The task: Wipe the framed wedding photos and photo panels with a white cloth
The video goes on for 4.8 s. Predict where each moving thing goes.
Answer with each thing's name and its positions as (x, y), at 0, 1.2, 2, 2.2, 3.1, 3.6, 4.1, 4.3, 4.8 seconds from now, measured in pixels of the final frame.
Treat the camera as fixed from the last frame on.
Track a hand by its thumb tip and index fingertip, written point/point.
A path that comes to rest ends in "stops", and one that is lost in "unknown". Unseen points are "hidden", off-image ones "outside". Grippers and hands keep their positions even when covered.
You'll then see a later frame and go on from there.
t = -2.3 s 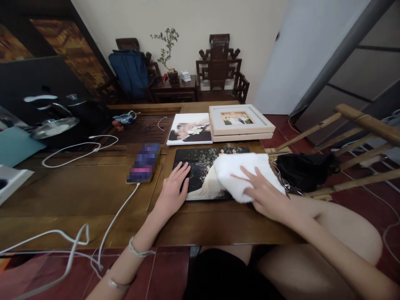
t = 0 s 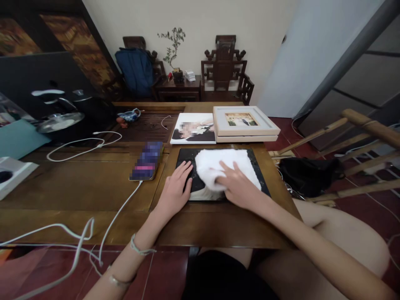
white cloth: (226, 169) (216, 154) (220, 167) (201, 180) (201, 152) (254, 164) (254, 177) (245, 152) (260, 185)
left hand: (191, 179)/(194, 165) (188, 178)/(192, 163) (179, 170)/(181, 156) (168, 167)/(174, 155) (191, 178)/(193, 166) stops
right hand: (232, 188)/(212, 183) (215, 166)/(199, 161) (213, 185)/(202, 180) (195, 203)/(188, 205) (202, 164)/(187, 160) (264, 185)/(246, 181) (272, 200)/(254, 198) (260, 167)/(248, 170) (277, 214)/(265, 219)

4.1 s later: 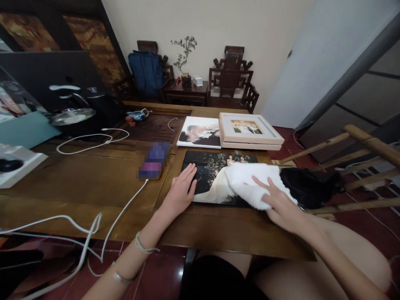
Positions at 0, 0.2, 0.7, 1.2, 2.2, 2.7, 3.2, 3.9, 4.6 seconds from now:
white cloth: (256, 184) (249, 159) (262, 193) (249, 164) (244, 162) (251, 205) (237, 157) (236, 183) (234, 211)
right hand: (273, 208)/(256, 205) (262, 175)/(251, 177) (278, 222)/(265, 226) (265, 181)/(253, 184) (256, 177)/(240, 176) (262, 236)/(242, 234) (240, 171)/(225, 166) (246, 205)/(224, 198) (234, 239)/(216, 237)

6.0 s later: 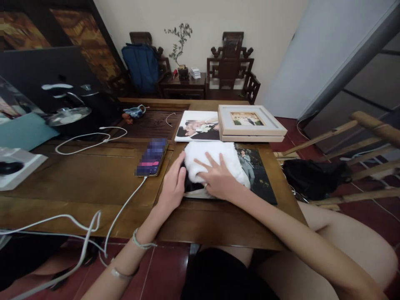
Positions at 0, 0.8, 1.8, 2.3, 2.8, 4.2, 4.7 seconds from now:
white cloth: (214, 163) (209, 152) (263, 195) (250, 150) (260, 199) (232, 155) (230, 183)
left hand: (184, 169)/(187, 155) (194, 177)/(196, 163) stops
right hand: (204, 181)/(195, 176) (197, 159)/(193, 157) (272, 223)/(269, 230) (245, 160)/(243, 164) (265, 226)/(255, 229) (222, 172)/(216, 168) (223, 204)/(211, 199)

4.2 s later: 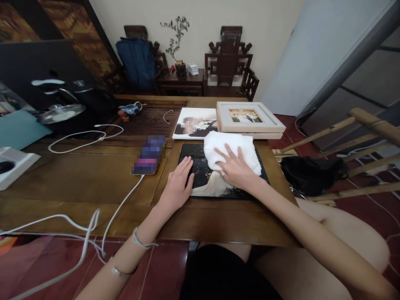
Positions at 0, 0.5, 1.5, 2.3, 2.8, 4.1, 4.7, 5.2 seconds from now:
white cloth: (231, 152) (229, 181) (233, 160) (240, 169) (204, 147) (243, 145) (258, 192) (248, 153)
right hand: (221, 169)/(215, 166) (222, 201)/(210, 197) (222, 174)/(213, 168) (236, 187)/(225, 184) (193, 155)/(190, 152) (238, 156)/(236, 157) (261, 215)/(254, 217) (241, 165)/(237, 165)

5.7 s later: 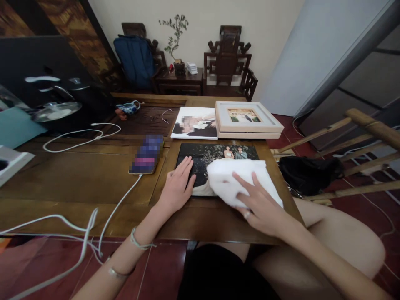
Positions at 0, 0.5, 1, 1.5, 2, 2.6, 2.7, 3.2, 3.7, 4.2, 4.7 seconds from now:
white cloth: (242, 182) (233, 167) (224, 158) (227, 184) (243, 151) (221, 193) (231, 183) (199, 149) (249, 161) (249, 174) (245, 160)
right hand: (241, 204)/(229, 201) (223, 186)/(214, 183) (213, 171)/(206, 167) (220, 209)/(210, 206) (229, 163)/(225, 160) (224, 224)/(210, 221) (232, 208)/(220, 205) (185, 156)/(184, 155) (244, 178)/(240, 178) (247, 191)/(242, 194) (241, 175)/(238, 176)

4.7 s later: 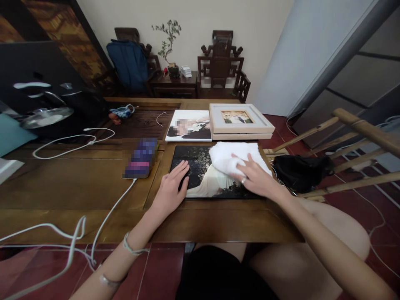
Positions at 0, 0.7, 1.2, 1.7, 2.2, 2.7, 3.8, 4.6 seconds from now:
white cloth: (238, 160) (238, 147) (252, 199) (229, 149) (230, 196) (220, 149) (219, 155) (208, 155)
right hand: (234, 175)/(232, 176) (237, 153)/(238, 160) (257, 225)/(255, 230) (225, 157)/(226, 162) (229, 219)/(213, 213) (221, 166)/(205, 160) (219, 170)/(205, 164) (202, 172)/(189, 165)

